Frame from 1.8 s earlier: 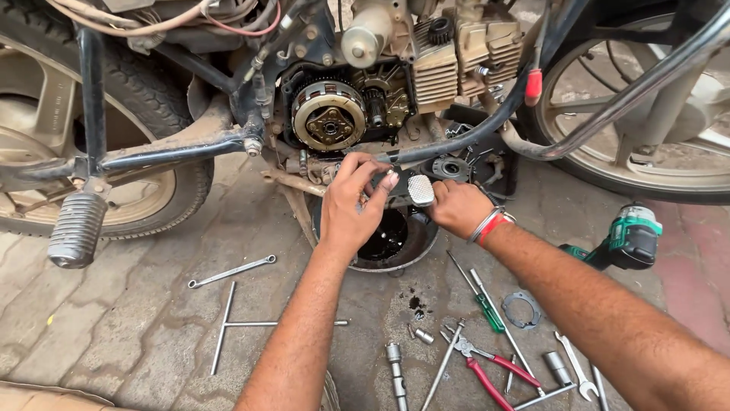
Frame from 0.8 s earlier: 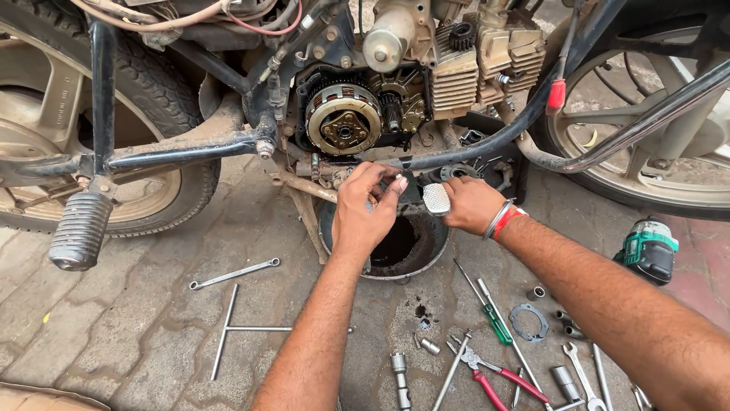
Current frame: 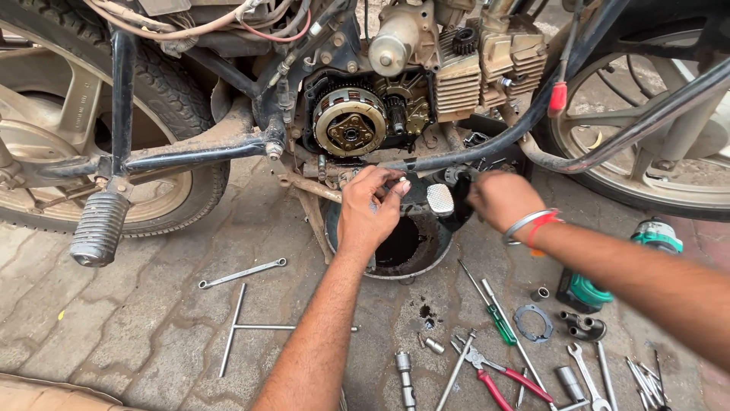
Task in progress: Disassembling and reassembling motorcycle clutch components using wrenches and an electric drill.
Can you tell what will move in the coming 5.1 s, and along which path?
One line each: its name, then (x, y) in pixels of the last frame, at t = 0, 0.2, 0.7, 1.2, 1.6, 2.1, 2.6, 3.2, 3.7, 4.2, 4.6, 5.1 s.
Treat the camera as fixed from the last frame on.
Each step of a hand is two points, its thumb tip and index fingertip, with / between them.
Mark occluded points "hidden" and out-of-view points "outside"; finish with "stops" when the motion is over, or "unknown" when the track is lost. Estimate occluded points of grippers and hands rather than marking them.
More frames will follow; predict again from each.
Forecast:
black curved metal guard: (459, 203) (499, 238) outside outside outside outside hidden hidden outside outside outside hidden
small silver bolt: (404, 180) (403, 180) (487, 213) (657, 374) outside hidden hidden hidden hidden hidden hidden hidden
T-handle socket wrench: (518, 342) (518, 342) (518, 342) (518, 342) (518, 342) (518, 342) (518, 342) (518, 342) (518, 342) (511, 354) (533, 341) (467, 281)
left hand: (405, 187)/(400, 176) (406, 186)/(401, 175) (486, 215)/(486, 206) (659, 380)/(656, 365) outside outside (453, 285)/(454, 277) (305, 227)/(288, 217) (334, 266)/(318, 251) (337, 260)/(324, 247) (338, 262)/(323, 246) (438, 188)/(411, 205)
right hand: (472, 198)/(483, 197) (521, 216)/(535, 214) outside outside outside outside outside (391, 340)/(404, 335) (417, 379)/(433, 386) (522, 387)/(536, 381) (537, 367)/(557, 366) (475, 310)/(449, 308)

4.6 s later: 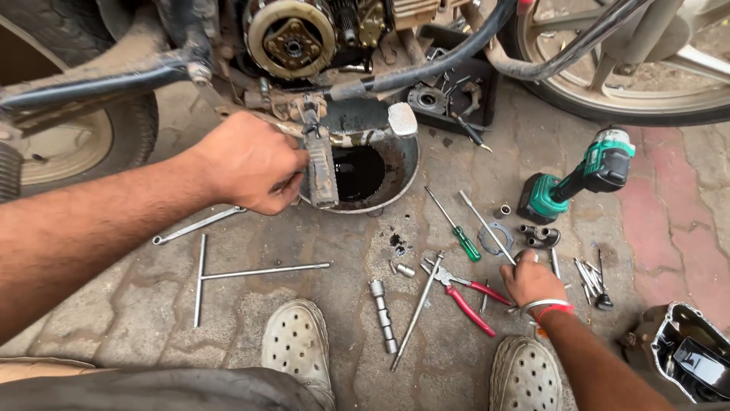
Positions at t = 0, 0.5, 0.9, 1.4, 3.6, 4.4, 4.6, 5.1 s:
T-handle socket wrench: (497, 242) (429, 167) (314, 163) (298, 137) (268, 127) (292, 189) (305, 205) (395, 269)
left hand: (293, 182)/(275, 167) (389, 74)/(365, 109) (299, 57)/(312, 77) (299, 60)/(312, 82) (213, 79)/(200, 173) (285, 165)/(293, 172) (308, 176)/(312, 178) (408, 225)/(405, 232)
right hand: (502, 267)/(520, 264) (439, 212)/(413, 214) (376, 181)/(310, 184) (320, 181)/(293, 173) (327, 259)/(331, 251) (304, 236)/(295, 246) (297, 264)/(298, 264) (389, 343)/(391, 315)

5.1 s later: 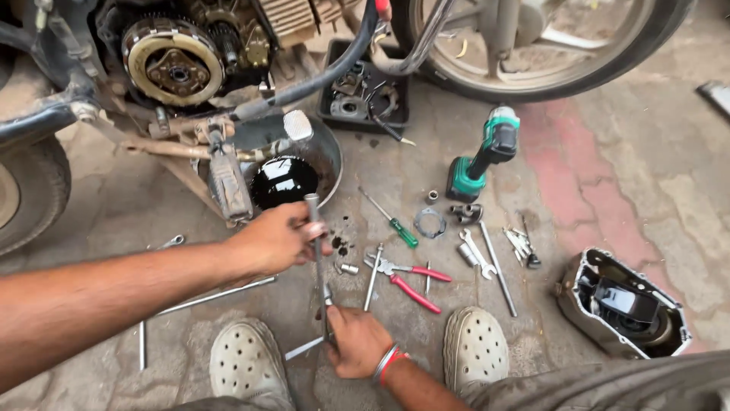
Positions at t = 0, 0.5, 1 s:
T-handle socket wrench: (321, 272) (332, 293) (358, 318)
left hand: (322, 227)/(323, 236) (337, 256)/(339, 256) (351, 271)/(347, 273)
right hand: (331, 346)/(329, 318) (360, 279)/(356, 263) (361, 287)/(371, 266)

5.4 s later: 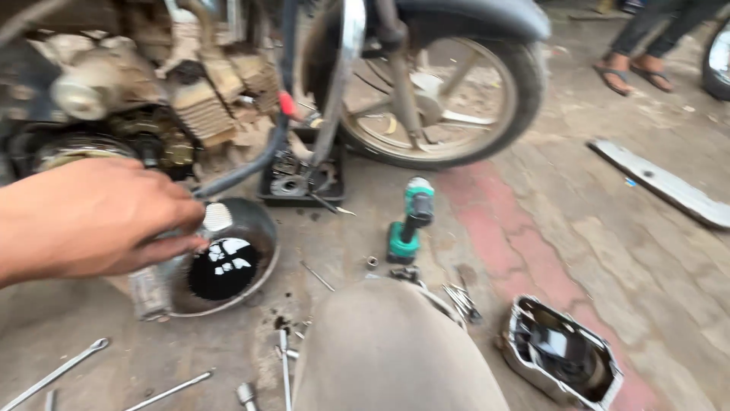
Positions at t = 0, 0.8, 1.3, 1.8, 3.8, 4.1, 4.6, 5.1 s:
T-handle socket wrench: (285, 371) (285, 371) (285, 371) (285, 371) (285, 371) (290, 402) (317, 394) (317, 394)
small chrome socket: hidden hidden hidden hidden hidden hidden (479, 398) (508, 397)
left hand: (200, 249)/(188, 223) (185, 285)/(176, 262) (179, 246)/(155, 233) (178, 236)/(125, 250) (192, 238)/(171, 251) (190, 240)/(171, 251) (193, 228)/(174, 238) (191, 231)/(181, 239)
right hand: outside/(594, 399) (566, 279)/(555, 251) unknown

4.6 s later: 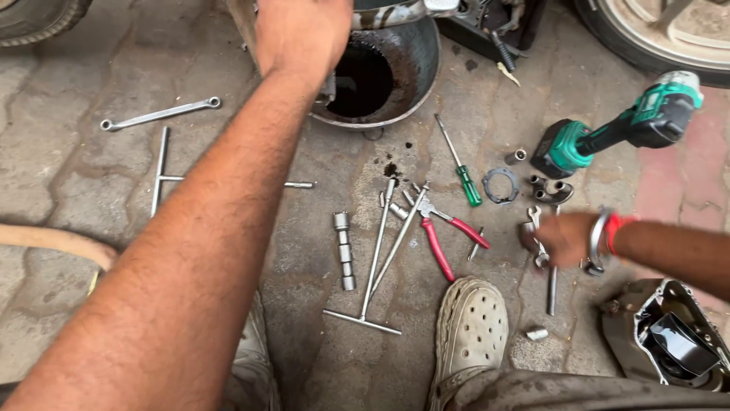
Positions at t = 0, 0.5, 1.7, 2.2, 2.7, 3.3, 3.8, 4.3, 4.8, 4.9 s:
teal cordless impact wrench: (616, 129) (616, 129) (616, 129) (613, 122) (697, 30) outside outside outside outside outside
small chrome socket: (536, 333) (549, 342) hidden (456, 77) outside hidden hidden outside outside outside
left hand: outside outside (439, 77)/(423, 103) (448, 76)/(465, 82) outside unknown
right hand: (533, 270)/(538, 251) (576, 380)/(559, 348) (651, 71)/(686, 63) (599, 97)/(611, 100) (664, 3)/outside outside outside outside outside outside

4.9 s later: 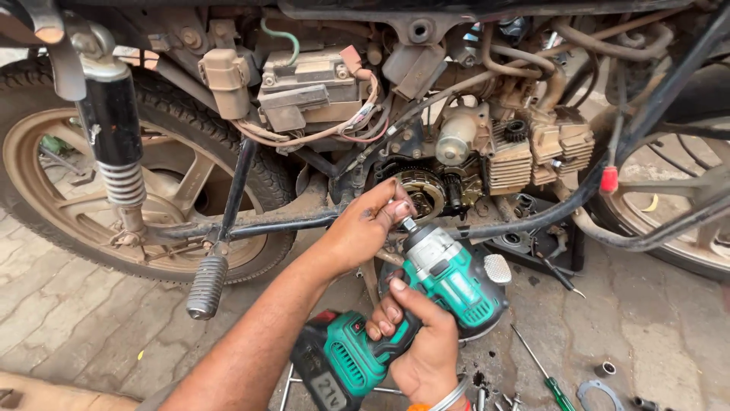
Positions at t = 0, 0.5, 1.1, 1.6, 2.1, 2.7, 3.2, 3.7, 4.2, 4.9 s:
teal cordless impact wrench: (411, 314) (427, 325) (451, 321) (437, 319) (423, 297) (415, 286) (398, 282) (398, 281) (395, 281) (399, 292)
small chrome socket: (406, 221) (425, 226) (425, 218) (419, 234) (420, 223) (416, 208) (417, 206) (417, 206) (420, 206) (417, 215)
left hand: (404, 208)/(406, 214) (422, 214)/(434, 222) (437, 208)/(451, 229) (437, 236)/(435, 248) (461, 246)/(423, 244) (460, 242)/(408, 226) (457, 262)/(410, 233) (463, 263)/(408, 233) (462, 263)/(410, 231) (456, 269)/(409, 238)
right hand: (398, 286)/(392, 284) (415, 292)/(409, 298) (427, 295)/(447, 268) (411, 309)/(406, 294) (399, 288)/(390, 278) (392, 269)/(382, 249) (393, 269)/(381, 252) (396, 269)/(381, 253) (399, 268)/(380, 253) (400, 280)/(380, 271)

